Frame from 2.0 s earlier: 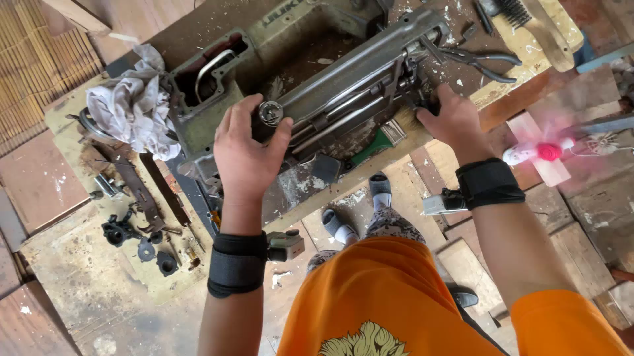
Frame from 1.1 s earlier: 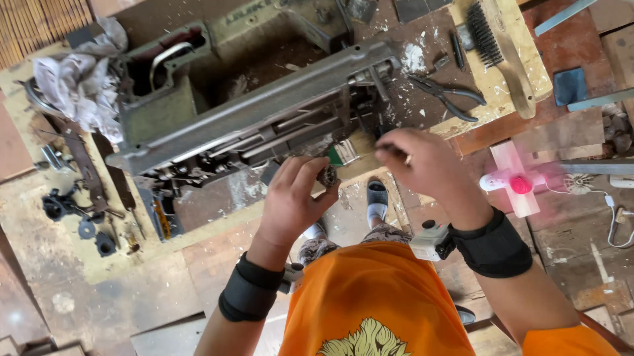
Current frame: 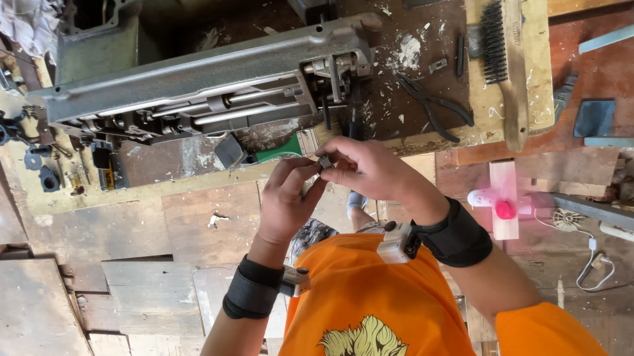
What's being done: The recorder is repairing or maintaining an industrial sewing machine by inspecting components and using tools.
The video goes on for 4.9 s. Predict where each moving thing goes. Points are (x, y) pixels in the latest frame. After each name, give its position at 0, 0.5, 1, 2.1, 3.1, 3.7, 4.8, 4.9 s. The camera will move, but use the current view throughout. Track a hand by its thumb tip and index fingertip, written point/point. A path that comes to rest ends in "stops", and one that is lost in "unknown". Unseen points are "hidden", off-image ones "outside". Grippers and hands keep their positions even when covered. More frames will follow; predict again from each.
round metal rotary hook: (324, 162) (321, 165) (297, 169) (318, 159) (333, 84) hidden hidden hidden
left hand: (323, 178)/(315, 168) (318, 181)/(311, 168) (292, 183)/(288, 169) (317, 173)/(313, 144) (230, 7)/outside (238, 17)/(224, 20) (234, 19)/(226, 28) (235, 21)/(226, 31)
right hand: (324, 177)/(321, 154) (325, 173)/(320, 159) (306, 189)/(292, 160) (332, 169)/(322, 152) (332, 72)/(338, 70) (322, 77)/(327, 81) (326, 76)/(331, 68) (324, 77)/(329, 67)

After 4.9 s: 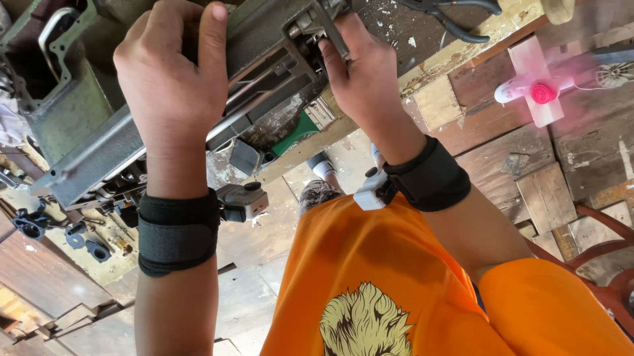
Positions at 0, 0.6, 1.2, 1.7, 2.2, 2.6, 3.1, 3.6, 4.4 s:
round metal rotary hook: hidden hidden hidden hidden hidden (351, 35) (352, 55) (344, 46) (344, 58)
left hand: (209, 16)/(201, 33) (215, 6)/(204, 24) outside/(198, 16) (222, 6)/(209, 30) (222, 15)/(215, 31) (219, 17)/(218, 34) (221, 9)/(215, 30) (226, 13)/(203, 34) (213, 16)/(211, 39)
right hand: (325, 39)/(329, 24) (325, 42)/(333, 31) (324, 39)/(330, 25) (325, 47)/(333, 37) (332, 47)/(336, 43) (355, 38)/(358, 37) (359, 43)/(340, 46) (354, 56)/(344, 57) (349, 61)/(343, 50)

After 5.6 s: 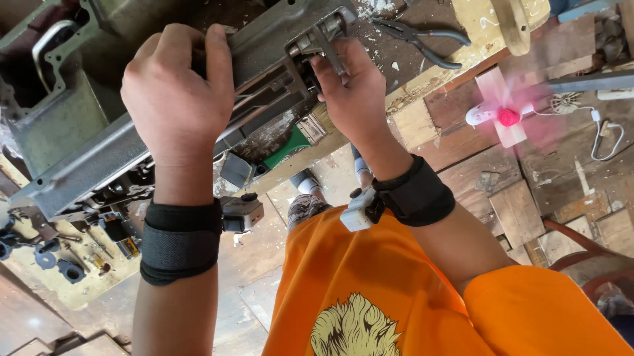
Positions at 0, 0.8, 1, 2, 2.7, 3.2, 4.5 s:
left hand: (208, 38)/(204, 57) (203, 31)/(195, 53) (196, 35)/(196, 45) (206, 46)/(207, 52) (214, 46)/(206, 49) (214, 45)/(206, 48) (204, 24)/(192, 63)
right hand: (318, 60)/(323, 49) (319, 59)/(320, 50) (318, 60)/(321, 47) (319, 59)/(323, 48) (323, 58)/(322, 42) (311, 55)/(319, 33) (324, 61)/(326, 49)

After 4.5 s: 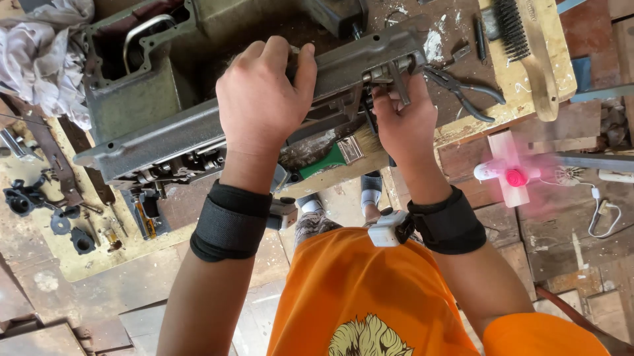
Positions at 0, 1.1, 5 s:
left hand: (305, 44)/(284, 73) (303, 79)/(286, 82) unknown
right hand: (383, 92)/(385, 82) (374, 99)/(378, 88) (372, 92)/(377, 92)

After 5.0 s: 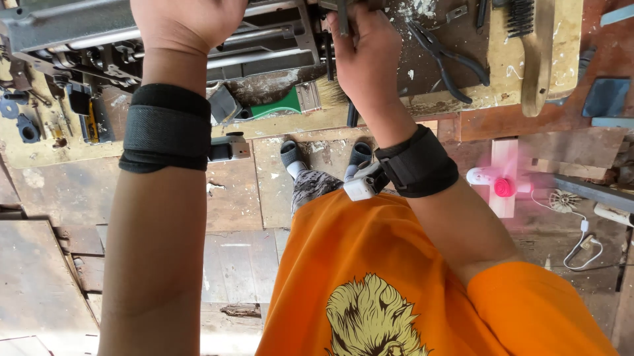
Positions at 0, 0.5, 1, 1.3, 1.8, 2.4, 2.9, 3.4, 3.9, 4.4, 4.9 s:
dark-handled needle-nose pliers: (442, 55) (442, 55) (442, 55) (442, 55) (431, 67) (402, 109) (334, 107) (328, 96) (333, 94) (331, 103) (329, 108)
right hand: (333, 19)/(340, 22) (337, 23)/(342, 21) (359, 23)/(362, 20) (400, 72)/(409, 65) (426, 85)/(448, 76) (409, 118)/(422, 132) (328, 123)/(346, 131) (312, 124)/(330, 118) (314, 121)/(331, 118) (317, 137)/(333, 132) (312, 137)/(330, 135)

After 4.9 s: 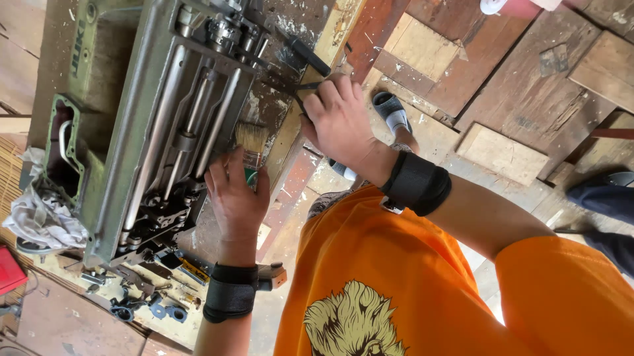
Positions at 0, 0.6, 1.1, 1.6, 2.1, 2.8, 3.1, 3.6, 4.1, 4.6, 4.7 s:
dark-handled needle-nose pliers: (292, 90) (287, 86) (293, 106) (320, 102) outside (305, 1) stops
black-handled screwdriver: (303, 51) (303, 51) (303, 51) (303, 51) (303, 51) (295, 72) (303, 75) (306, 83) (266, 65) (249, 62) (248, 62)
green-handled paintbrush: (251, 173) (251, 173) (251, 168) (231, 209) (243, 195) stops
left hand: (262, 170)/(240, 146) (266, 164)/(244, 141) (264, 159)/(243, 139) (263, 146)/(246, 132) (257, 141)/(245, 135) (260, 126)/(254, 131) (269, 128)/(265, 133) (254, 113)/(245, 101) (244, 94)/(236, 95) (241, 89)/(235, 92) (241, 88)/(235, 91)
right hand: (304, 122)/(312, 106) (301, 115)/(302, 105) (313, 133)/(314, 119) (337, 119)/(345, 112) (323, 23)/(328, 13) (289, 96)/(312, 72) (297, 89)/(311, 76) (300, 92)/(307, 85) (251, 68)/(241, 54) (247, 62)/(238, 60) (249, 63)/(237, 60)

